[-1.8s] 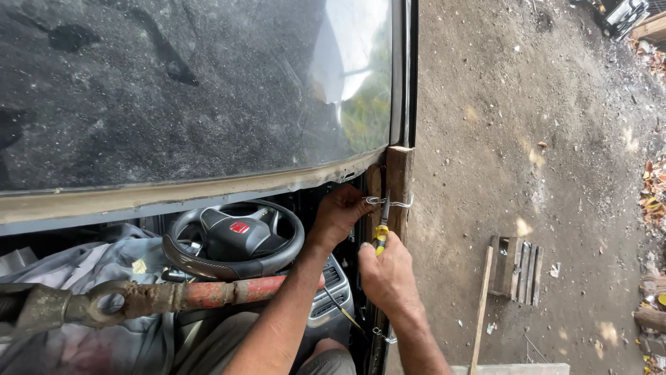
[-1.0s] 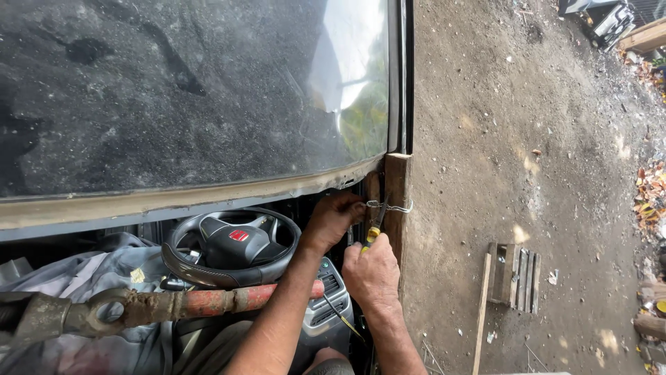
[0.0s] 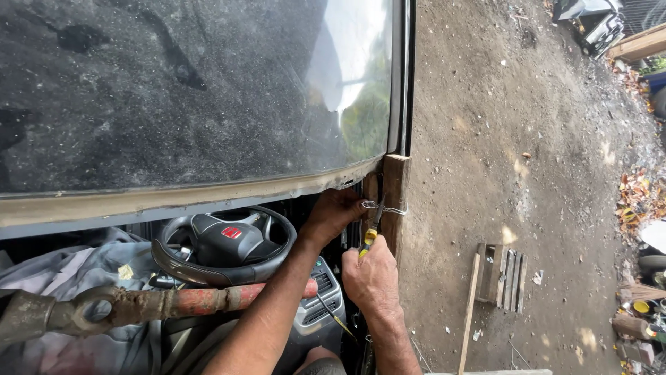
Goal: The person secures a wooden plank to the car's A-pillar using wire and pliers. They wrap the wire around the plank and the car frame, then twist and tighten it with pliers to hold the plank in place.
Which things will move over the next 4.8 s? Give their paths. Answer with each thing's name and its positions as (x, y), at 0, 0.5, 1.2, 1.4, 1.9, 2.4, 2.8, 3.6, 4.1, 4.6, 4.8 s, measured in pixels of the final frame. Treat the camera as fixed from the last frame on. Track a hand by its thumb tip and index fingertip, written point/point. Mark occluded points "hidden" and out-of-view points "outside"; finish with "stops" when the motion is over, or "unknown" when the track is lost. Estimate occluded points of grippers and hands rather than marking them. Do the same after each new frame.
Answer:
yellow-handled needle-nose pliers: (371, 233) (382, 236) (382, 237) (382, 237) (381, 239) (379, 241) (378, 242) (361, 269) (370, 263) (371, 257) (370, 247)
left hand: (371, 205)/(366, 209) (361, 210)/(365, 205) (369, 212)/(375, 190) (373, 213)/(371, 197) (372, 216)/(368, 216) (368, 219)/(365, 210) (364, 218)/(364, 209) (356, 212)/(354, 204) stops
right hand: (355, 249)/(368, 248) (368, 253)/(375, 249) (371, 255)/(376, 257) (371, 256)/(376, 256) (370, 260)/(376, 259) (366, 260)/(379, 261) (366, 259)/(378, 259) (361, 287)/(353, 287) (373, 273)/(359, 273) (380, 269)/(363, 271) (375, 257)/(362, 263)

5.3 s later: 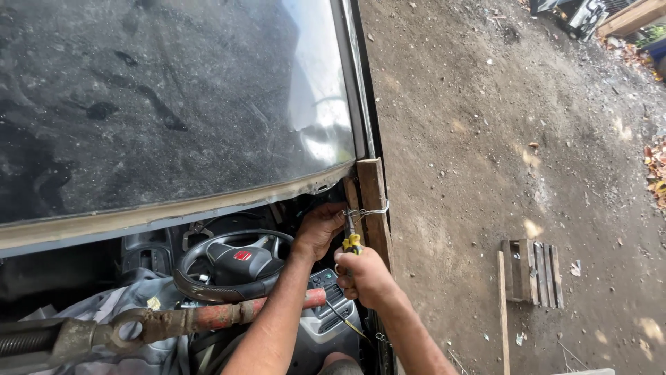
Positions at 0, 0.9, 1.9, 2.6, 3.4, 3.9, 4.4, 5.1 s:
yellow-handled needle-nose pliers: (352, 240) (344, 248) (341, 247) (360, 257) (355, 251) (351, 244) stops
left hand: (343, 213)/(345, 206) (345, 224)/(349, 224) (333, 218)/(334, 208) (334, 216)/(337, 211) (335, 218)/(339, 209) (340, 217)/(344, 208) (337, 216)/(344, 208) (333, 216)/(338, 208)
right hand: (337, 255)/(341, 259) (334, 264)/(349, 255) (329, 271)/(327, 271) (361, 276)/(344, 264) (350, 272)/(341, 264) (342, 264)/(334, 253) (335, 267)/(328, 260) (342, 270)/(335, 265)

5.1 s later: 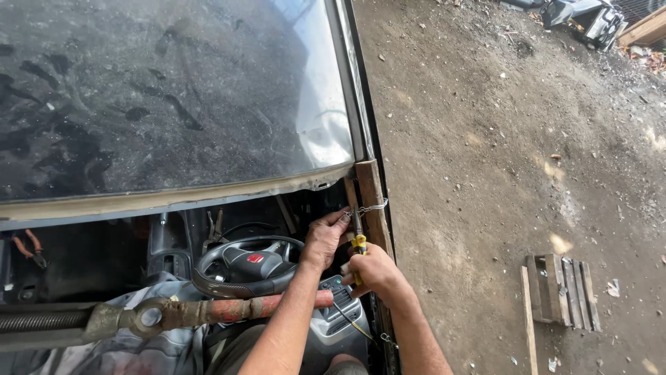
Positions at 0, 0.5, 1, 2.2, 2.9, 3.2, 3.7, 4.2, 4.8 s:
yellow-handled needle-nose pliers: (359, 240) (372, 252) (375, 240) (365, 262) (345, 257) (350, 247) (350, 241) (352, 243) (354, 245)
right hand: (354, 260)/(348, 257) (372, 259)/(372, 262) (369, 252)/(364, 256) (366, 267)/(356, 268) (352, 273)/(343, 266) (354, 253)/(338, 250) (357, 250)/(342, 242) (357, 236)/(352, 250) (342, 251)/(343, 258)

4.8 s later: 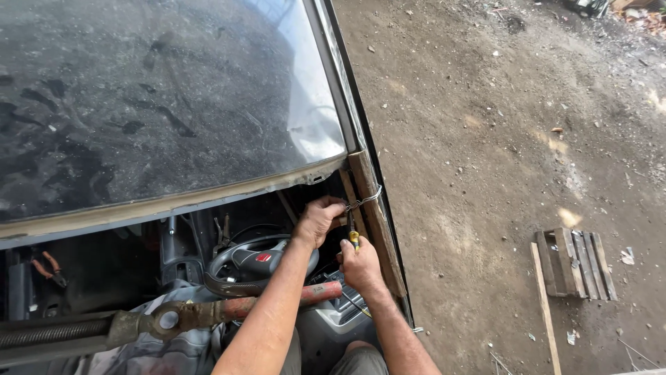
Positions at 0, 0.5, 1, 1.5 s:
yellow-handled needle-nose pliers: (354, 235) (348, 242) (346, 248) (351, 239)
left hand: (344, 205)/(345, 204) (350, 217)/(349, 213) (355, 232)/(350, 228) (353, 220)/(351, 223)
right hand: (342, 243)/(345, 249) (335, 242)/(335, 245) (337, 244)/(330, 255) (350, 263)/(342, 249)

